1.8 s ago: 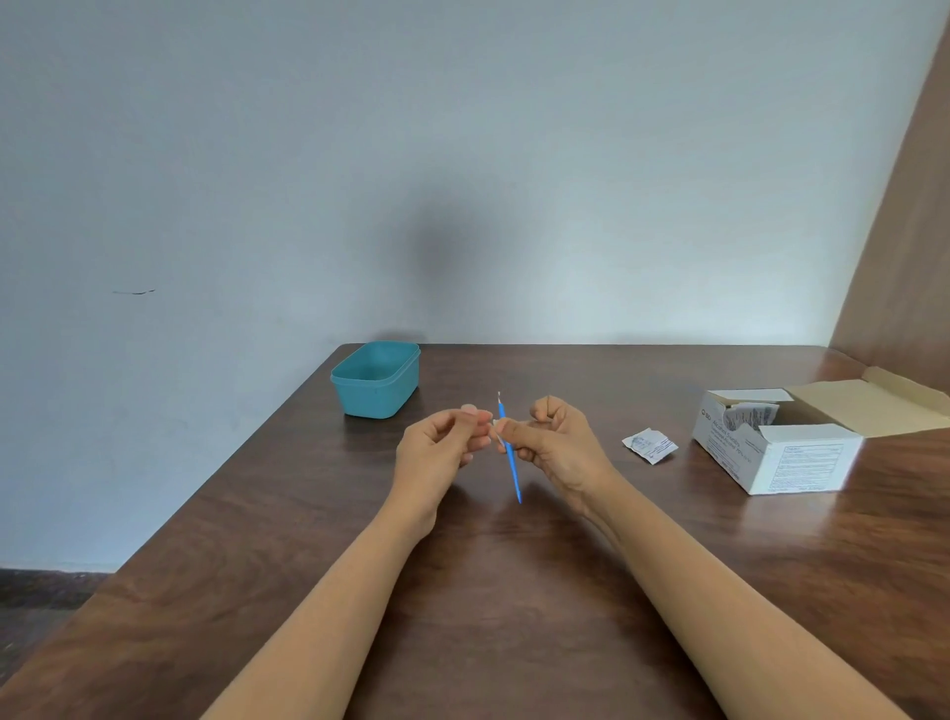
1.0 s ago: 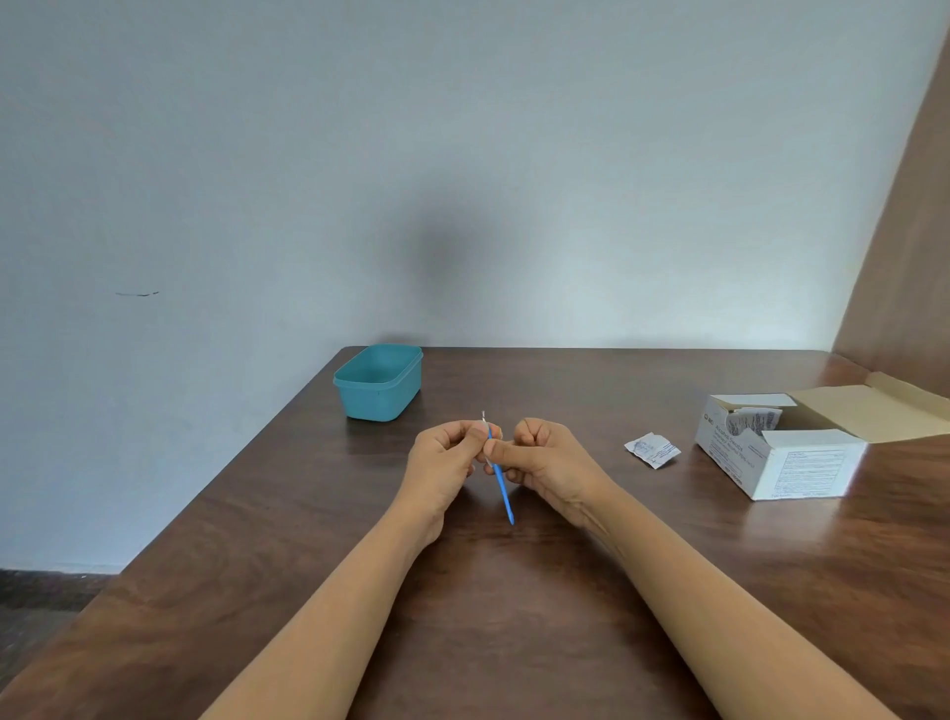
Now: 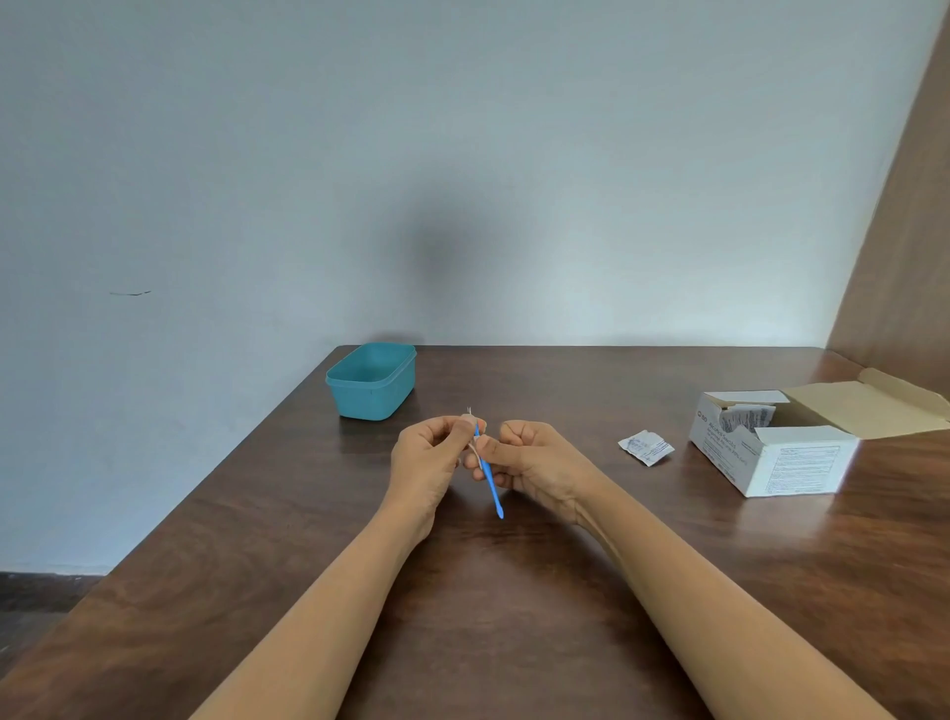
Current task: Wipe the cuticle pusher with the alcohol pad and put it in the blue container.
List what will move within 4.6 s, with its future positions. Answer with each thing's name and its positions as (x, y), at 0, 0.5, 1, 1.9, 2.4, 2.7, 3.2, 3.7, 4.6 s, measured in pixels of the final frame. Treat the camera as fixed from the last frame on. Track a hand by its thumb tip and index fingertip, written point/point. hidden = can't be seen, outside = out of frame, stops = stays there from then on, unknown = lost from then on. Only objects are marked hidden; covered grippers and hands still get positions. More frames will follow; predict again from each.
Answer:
blue cuticle pusher: (484, 465) (479, 456) (477, 450) (441, 426) (438, 426) (443, 428) (444, 430) (462, 440) (513, 419)
small white alcohol pad: (473, 445) (468, 452) (470, 451) (470, 467) (473, 461) (467, 465) (462, 469) (464, 461) (514, 402)
left hand: (469, 416)/(483, 419) (461, 407)/(469, 409) (456, 399)/(463, 404) (413, 384)/(423, 394) (407, 382)/(418, 391) (419, 385)/(431, 393) (424, 387)/(439, 399) (446, 394)/(451, 402) (501, 426)/(523, 451)
right hand: (473, 446)/(516, 448) (470, 459)/(519, 448) (469, 456)/(523, 444) (472, 482)/(521, 444) (472, 467)/(521, 447) (466, 472)/(516, 450) (466, 483)/(512, 448) (465, 466)/(515, 446) (515, 405)/(560, 426)

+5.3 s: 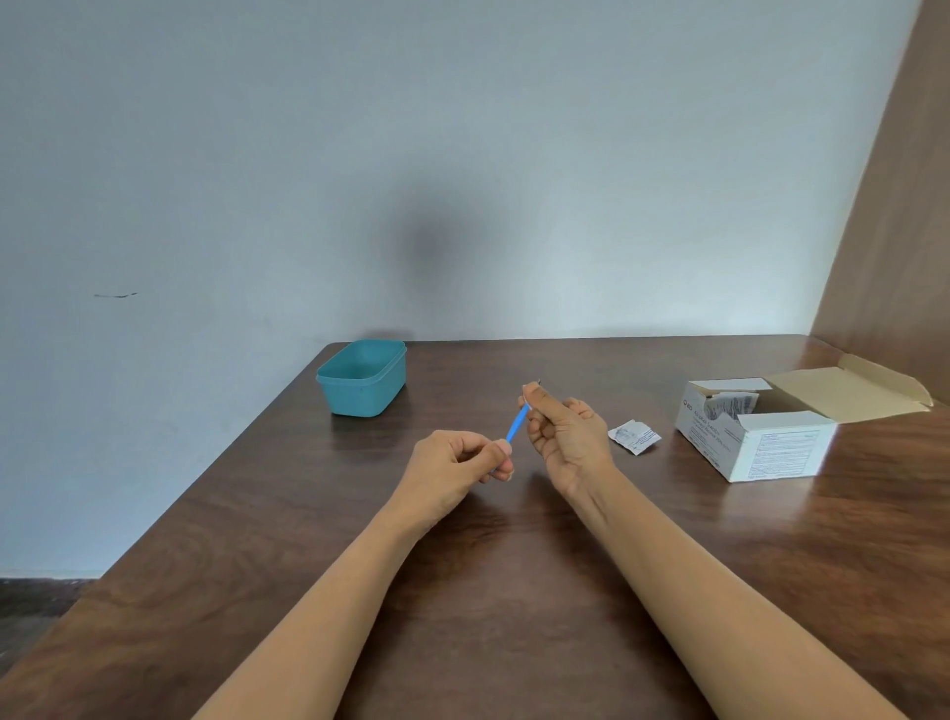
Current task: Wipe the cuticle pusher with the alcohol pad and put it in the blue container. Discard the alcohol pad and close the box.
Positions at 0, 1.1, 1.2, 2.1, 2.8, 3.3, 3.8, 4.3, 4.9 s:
blue cuticle pusher: (517, 426) (416, 388) (380, 364) hidden hidden hidden hidden hidden hidden
small white alcohol pad: (527, 392) (509, 391) (505, 386) (483, 380) (484, 379) (487, 377) (518, 410) (647, 442) (645, 427)
left hand: (509, 438)/(517, 461) (415, 394)/(409, 425) (375, 371)/(367, 400) (361, 352)/(343, 349) (374, 369)/(354, 356) (379, 342)/(371, 346) (482, 406)/(479, 419) (598, 433)/(587, 435) (625, 428)/(617, 428)
right hand: (527, 387)/(572, 407) (511, 391)/(550, 403) (502, 387)/(542, 397) (482, 381)/(516, 387) (480, 381)/(512, 387) (485, 378)/(515, 384) (514, 411)/(535, 408) (647, 438)/(654, 439) (651, 439)/(654, 429)

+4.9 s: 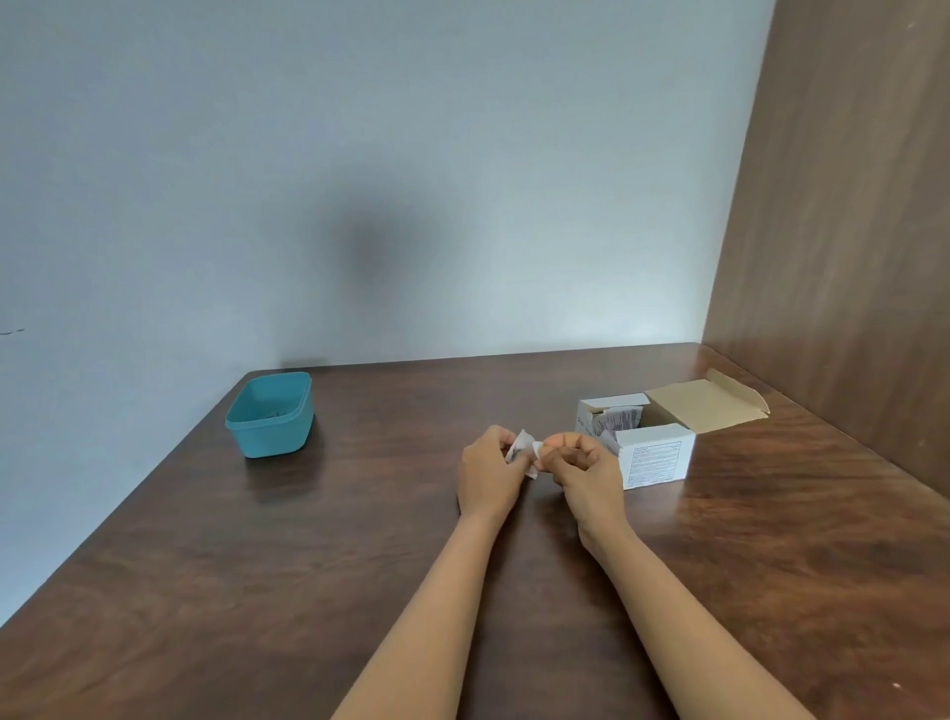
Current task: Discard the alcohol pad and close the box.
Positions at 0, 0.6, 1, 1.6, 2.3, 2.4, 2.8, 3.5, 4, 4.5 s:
white printed pad wrapper: (522, 451) (518, 463) (524, 463) (514, 468) (528, 472) (533, 481) (604, 562) outside outside hidden
left hand: (524, 448)/(518, 448) (512, 462)/(525, 455) (530, 463)/(533, 459) (513, 468)/(514, 453) (517, 474)/(516, 460) (528, 481)/(530, 466) (599, 551)/(600, 543) outside outside outside
right hand: (545, 457)/(545, 449) (535, 453)/(528, 453) (527, 464)/(535, 457) (528, 467)/(517, 462) (552, 458)/(534, 456) (543, 469)/(531, 472) (610, 550)/(600, 547) outside outside outside

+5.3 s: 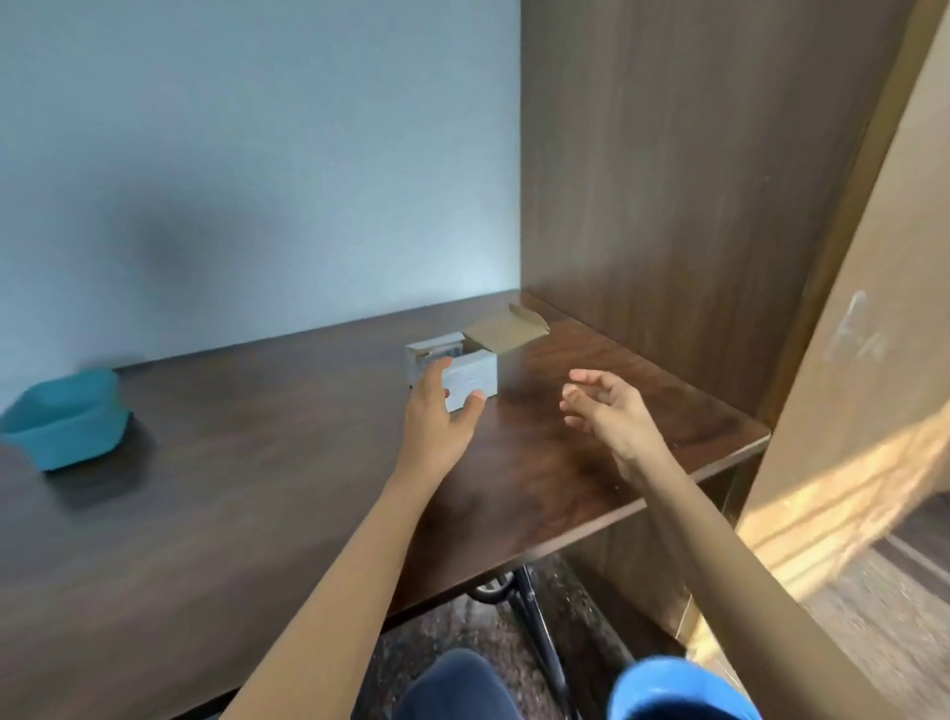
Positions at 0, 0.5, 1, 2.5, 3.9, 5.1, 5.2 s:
white and purple cardboard box: (453, 371) (453, 371) (452, 372) (438, 370) (439, 373) (433, 364) (425, 362)
left hand: (477, 395)/(452, 364) (478, 415)/(449, 371) (472, 413)/(443, 366) (469, 417)/(436, 368) (465, 421)/(434, 375) (176, 442)/(108, 395) (130, 449)/(78, 399)
right hand: (564, 394)/(570, 380) (534, 329)/(557, 314) (507, 342)/(539, 327) (452, 371)/(430, 361) (449, 377)/(432, 357) (410, 388)/(424, 346) (401, 383)/(415, 344)

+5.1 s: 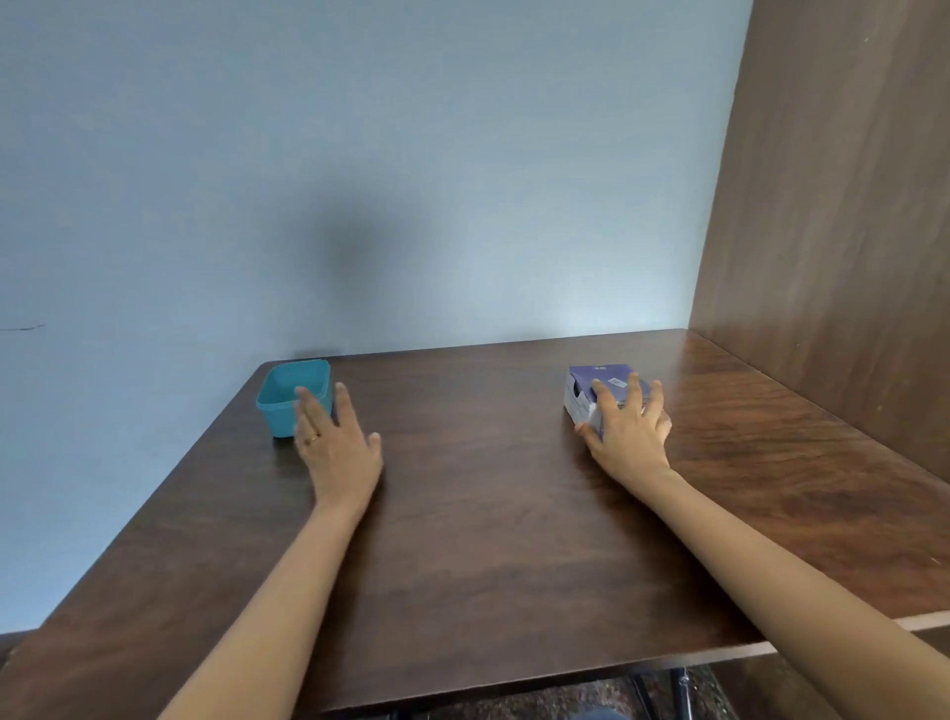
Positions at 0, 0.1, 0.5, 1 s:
white and purple cardboard box: (606, 401) (596, 397) (551, 382) (534, 373)
teal plastic container: (294, 396) (294, 396) (304, 390) (347, 389)
left hand: (375, 434)/(334, 386) (340, 433)/(312, 385) (325, 422)/(315, 390) (363, 422)/(352, 386)
right hand: (581, 422)/(600, 381) (572, 415)/(589, 377) (525, 434)/(542, 397) (506, 393)/(522, 361)

